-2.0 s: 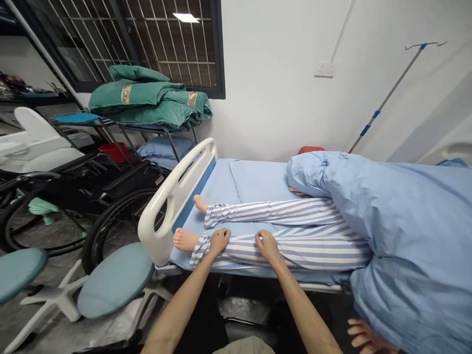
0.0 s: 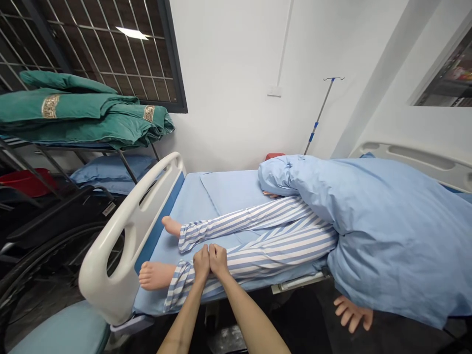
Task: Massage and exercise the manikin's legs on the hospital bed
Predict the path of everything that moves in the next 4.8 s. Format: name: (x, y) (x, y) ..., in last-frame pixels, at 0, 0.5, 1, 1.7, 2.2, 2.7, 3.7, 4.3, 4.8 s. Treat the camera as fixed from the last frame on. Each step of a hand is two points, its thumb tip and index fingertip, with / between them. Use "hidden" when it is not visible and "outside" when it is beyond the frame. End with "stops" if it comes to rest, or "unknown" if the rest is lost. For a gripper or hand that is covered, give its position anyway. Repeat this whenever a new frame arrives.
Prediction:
left hand: (206, 246)/(208, 255) (209, 248)/(212, 256) (220, 239)/(221, 250) (222, 241)/(222, 253) (231, 233)/(231, 244) (233, 238)/(234, 249) (250, 233)/(251, 244) (254, 232)/(254, 244) unknown
right hand: (211, 244)/(208, 257) (215, 244)/(214, 250) (224, 238)/(219, 247) (230, 238)/(229, 244) (237, 235)/(233, 243) (236, 234)/(234, 240) (254, 232)/(249, 238) (263, 232)/(259, 239) (267, 229)/(262, 237)

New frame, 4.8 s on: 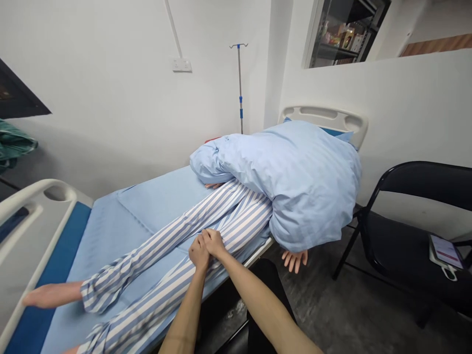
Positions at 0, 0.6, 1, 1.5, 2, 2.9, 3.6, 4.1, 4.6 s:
right hand: (204, 231)/(202, 242) (211, 232)/(211, 237) (217, 223)/(214, 233) (218, 223)/(218, 229) (226, 214)/(224, 224) (230, 210)/(230, 220) (232, 209)/(234, 217) (238, 202)/(240, 211) (239, 201)/(239, 206)

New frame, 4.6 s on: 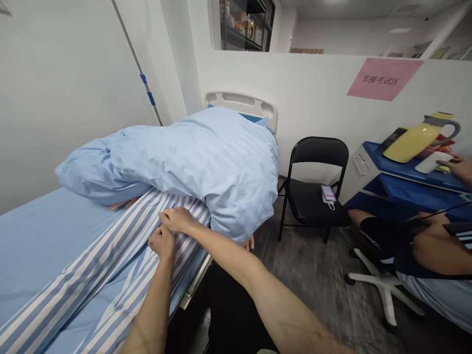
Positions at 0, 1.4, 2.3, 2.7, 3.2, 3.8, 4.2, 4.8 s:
right hand: (160, 218)/(163, 224) (185, 204)/(187, 210) (178, 213)/(183, 218) outside outside outside outside outside

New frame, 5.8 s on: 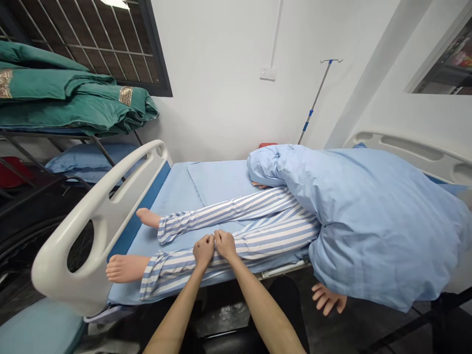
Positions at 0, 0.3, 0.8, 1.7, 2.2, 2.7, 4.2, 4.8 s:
left hand: (211, 236)/(210, 246) (216, 228)/(214, 238) (221, 233)/(221, 242) (234, 230)/(235, 239) (244, 226)/(246, 232) (247, 229)/(248, 235) (262, 222)/(266, 229) (274, 218)/(276, 226)
right hand: (217, 231)/(215, 240) (224, 225)/(222, 237) (226, 229)/(225, 234) (238, 227)/(237, 232) (250, 219)/(244, 228) (252, 224)/(251, 229) (265, 218)/(263, 224) (279, 213)/(275, 222)

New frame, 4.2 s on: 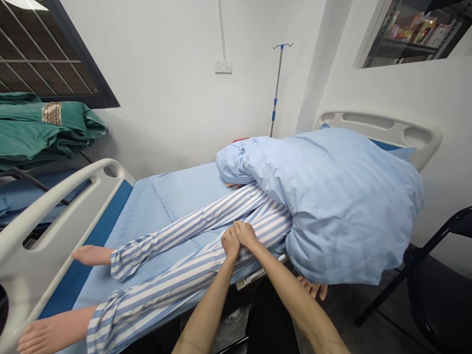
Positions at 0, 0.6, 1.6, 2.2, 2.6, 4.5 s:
left hand: (232, 227)/(237, 234) (243, 220)/(247, 229) (249, 217)/(255, 224) (258, 211)/(261, 220) unknown
right hand: (235, 223)/(234, 229) (247, 214)/(245, 225) (253, 212)/(251, 220) (262, 208)/(259, 216) (260, 207)/(259, 213) (132, 278)/(134, 290)

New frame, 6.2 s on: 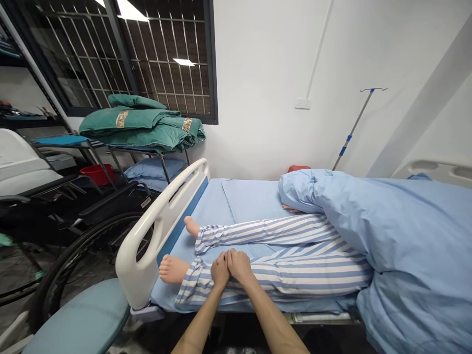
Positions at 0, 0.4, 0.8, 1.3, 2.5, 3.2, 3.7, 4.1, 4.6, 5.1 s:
left hand: (226, 255)/(229, 261) (229, 249)/(232, 259) (235, 253)/(238, 261) (244, 249)/(242, 260) (258, 252)/(260, 261) (268, 249)/(270, 259) (272, 254)/(274, 264) (283, 252)/(286, 262) (285, 256)/(287, 265) (293, 251)/(296, 260)
right hand: (230, 252)/(229, 259) (237, 250)/(232, 260) (239, 249)/(237, 257) (249, 248)/(244, 258) (264, 247)/(260, 258) (274, 249)/(270, 258) (280, 250)/(277, 258) (292, 245)/(290, 256) (295, 248)/(292, 258) (299, 246)/(296, 256)

